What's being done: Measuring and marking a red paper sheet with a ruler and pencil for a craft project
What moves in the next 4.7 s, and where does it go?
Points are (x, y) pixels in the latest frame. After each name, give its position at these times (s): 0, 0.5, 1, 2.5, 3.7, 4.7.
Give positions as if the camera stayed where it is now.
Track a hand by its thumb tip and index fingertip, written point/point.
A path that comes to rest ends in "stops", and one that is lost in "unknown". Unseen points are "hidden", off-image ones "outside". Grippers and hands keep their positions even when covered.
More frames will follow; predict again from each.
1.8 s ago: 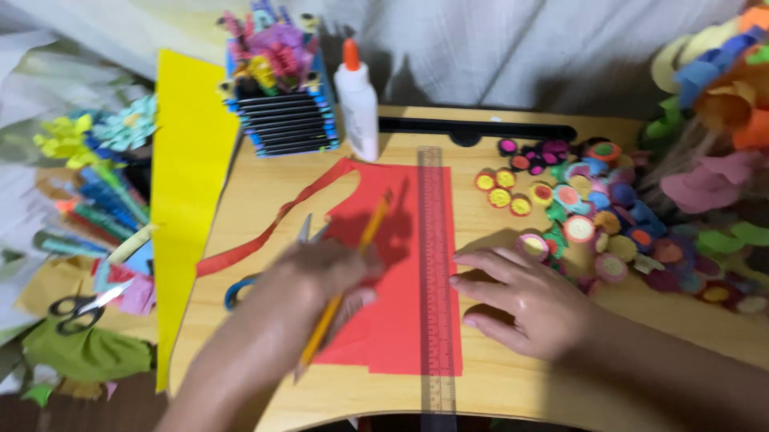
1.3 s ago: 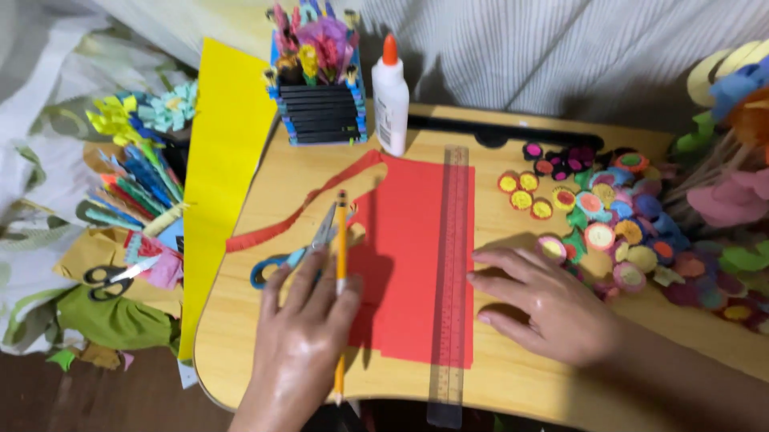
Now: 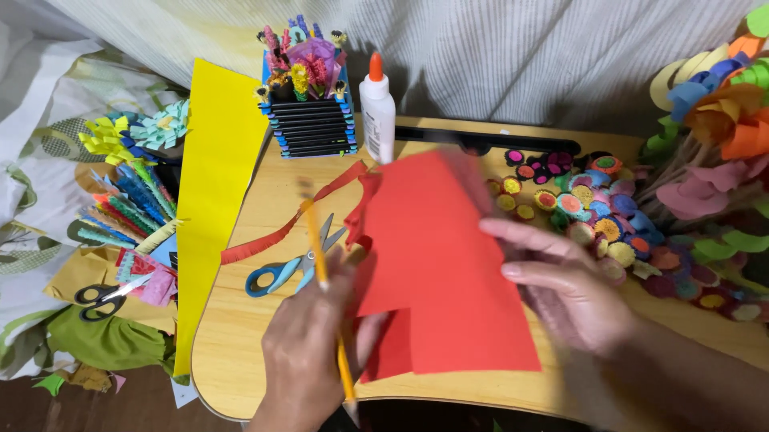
red paper sheet with heart cutouts: (435, 266) (508, 246) (426, 264) (378, 297) (389, 288) (353, 279)
clear plastic ruler: (511, 246) (587, 235) (566, 255) (486, 296) (483, 292) (491, 289)
yellow pencil: (328, 300) (374, 326) hidden (237, 221) (376, 260) (253, 298)
narrow red paper strip: (299, 212) (299, 212) (299, 212) (275, 211) (586, 217) (586, 217)
left hand: (382, 311)/(353, 270) (474, 390)/(388, 292) (180, 348)/(245, 352) (262, 224)/(268, 216) (394, 393)/(405, 277) (252, 347)/(283, 336)
right hand: (506, 275)/(485, 224) (593, 262)/(573, 188) (562, 308)/(542, 234) (472, 317)/(451, 275) (470, 307)/(451, 266) (474, 299)/(458, 260)

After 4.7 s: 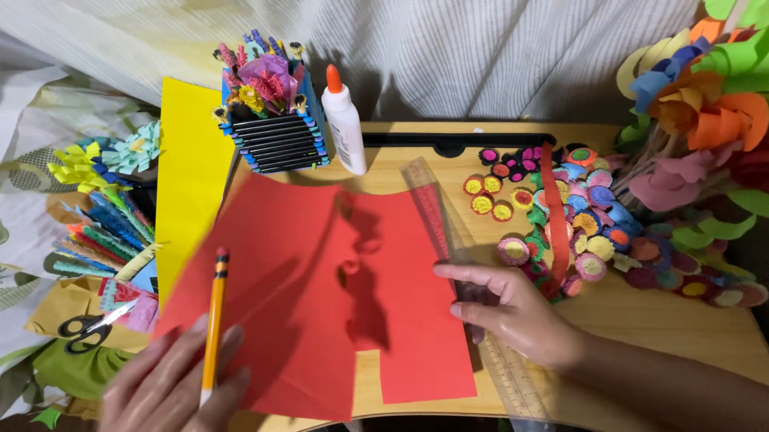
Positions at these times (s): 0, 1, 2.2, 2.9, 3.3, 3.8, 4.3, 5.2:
red paper sheet with heart cutouts: (324, 300) (309, 275) stops
clear plastic ruler: (471, 294) (461, 290) (433, 287) (435, 272) stops
yellow pencil: (213, 336) (386, 266) (390, 249) (388, 252) (387, 256) (388, 256) (388, 256) (397, 264)
left hand: (213, 388)/(248, 372) (411, 322)/(400, 259) (413, 279)/(406, 256) (419, 299)/(404, 251) (419, 301)/(405, 247) (418, 301)/(406, 245) (419, 300)/(408, 247) (421, 300)/(426, 254)
right hand: (450, 309)/(432, 269) (464, 285)/(441, 269) (435, 312)/(426, 257) (437, 318)/(429, 257) stops

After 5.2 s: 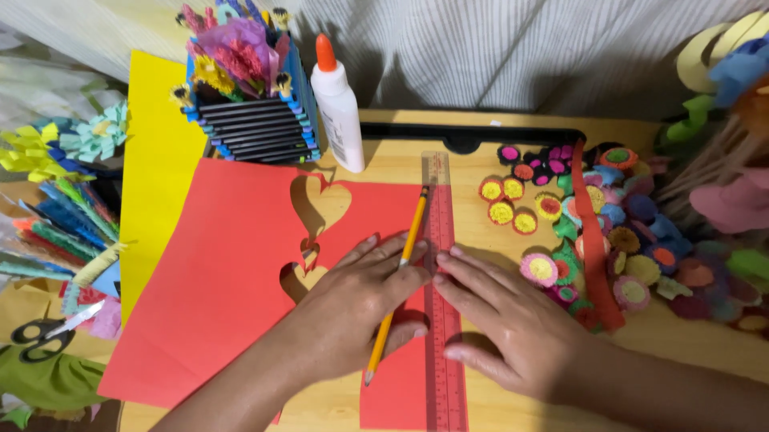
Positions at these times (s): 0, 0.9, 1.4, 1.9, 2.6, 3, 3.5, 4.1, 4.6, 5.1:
clear plastic ruler: (442, 295) (442, 300) (443, 301) (444, 302) (442, 303) (443, 310) stops
yellow pencil: (396, 284) (399, 278) (397, 281) (398, 281) (389, 289) (365, 292) (366, 183) (344, 203) (359, 203) (364, 223)
left hand: (424, 329)/(432, 274) (429, 338)/(431, 275) (430, 340)/(432, 276) (431, 340)/(432, 277) (368, 391)/(432, 252) (364, 375)/(408, 240) (376, 221)/(395, 256) (401, 185)/(401, 195) (404, 188)/(406, 197) (408, 207)/(404, 218)
right hand: (445, 351)/(436, 278) (448, 365)/(437, 278) (447, 393)/(436, 277) stops

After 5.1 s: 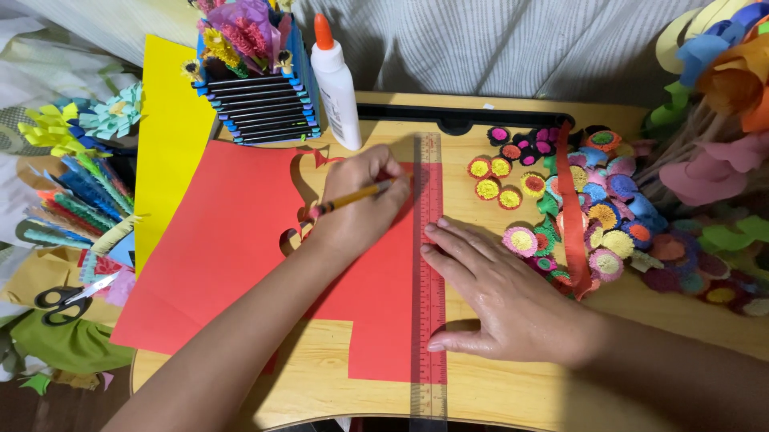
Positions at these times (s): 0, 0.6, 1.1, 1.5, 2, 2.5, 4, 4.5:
clear plastic ruler: (429, 278) (429, 279) (428, 277) (430, 276) (430, 274) (408, 278) (393, 268) (393, 268)
yellow pencil: (358, 194) (334, 384) (357, 419) (262, 360) (322, 282) (325, 280) (325, 285) (335, 291)
left hand: (399, 181)/(395, 190) (393, 343)/(384, 359) (379, 398)/(373, 414) (330, 314)/(350, 307) (366, 286)/(373, 231) (365, 290)/(367, 240) (369, 284)/(364, 243) (378, 308)/(374, 249)
right hand: (426, 349)/(422, 248) (428, 348)/(424, 248) (428, 346)/(424, 247) (430, 347)/(424, 247) (430, 348)/(425, 247) (410, 349)/(403, 247) (395, 323)/(390, 247) (395, 322)/(389, 247)

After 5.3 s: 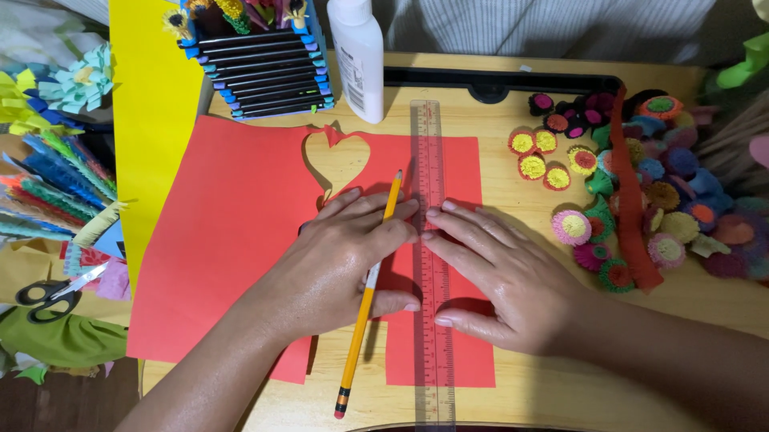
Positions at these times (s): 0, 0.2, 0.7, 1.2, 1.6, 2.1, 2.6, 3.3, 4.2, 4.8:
yellow pencil: (369, 292) (369, 293) (369, 289) (369, 290) (369, 290) (370, 290) (369, 290) (336, 184) (371, 192) (359, 388)
left hand: (419, 307)/(412, 243) (418, 309)/(412, 243) (420, 309)/(414, 236) (420, 308)/(413, 238) (419, 308)/(415, 237) (417, 308)/(415, 238) (418, 308)/(414, 238) (382, 157)/(385, 163) (401, 158)/(399, 166) (377, 343)/(384, 356)
right hand: (436, 323)/(425, 238) (435, 341)/(425, 237) (436, 349)/(426, 235) (436, 349)/(426, 234) (437, 349)/(428, 234) (437, 341)/(428, 237) (438, 352)/(426, 235) stops

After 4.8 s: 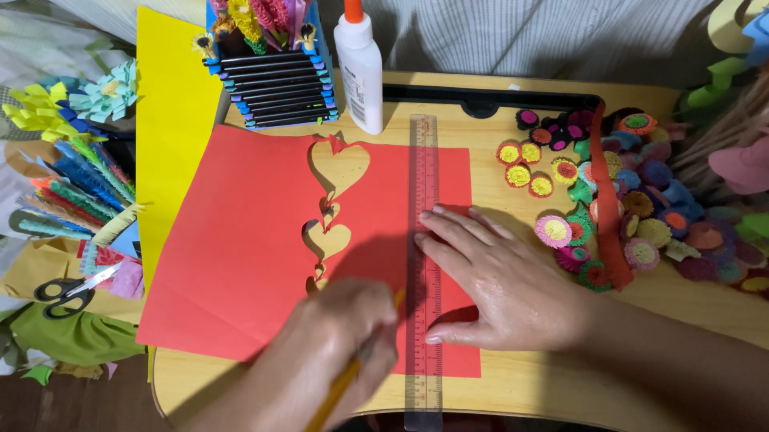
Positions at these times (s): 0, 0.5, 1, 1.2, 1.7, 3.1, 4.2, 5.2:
red paper sheet with heart cutouts: (312, 250) (312, 250) (311, 248) (312, 248) (340, 253) stops
yellow pencil: (352, 370) (387, 400) (318, 266) (322, 265) (346, 267) (352, 267) stops
left hand: (370, 331)/(376, 341) (393, 425)/(370, 430) (372, 237)/(379, 217) (369, 261)/(373, 224) (394, 266)/(395, 223) (392, 259)/(401, 222) (401, 262)/(404, 225) (400, 264)/(403, 225)
right hand: (426, 342)/(418, 238) (426, 342)/(418, 238) (428, 342)/(419, 236) (431, 346)/(419, 235) (429, 347)/(415, 238) (422, 344)/(413, 236) (424, 318)/(413, 238) (424, 317)/(412, 239)

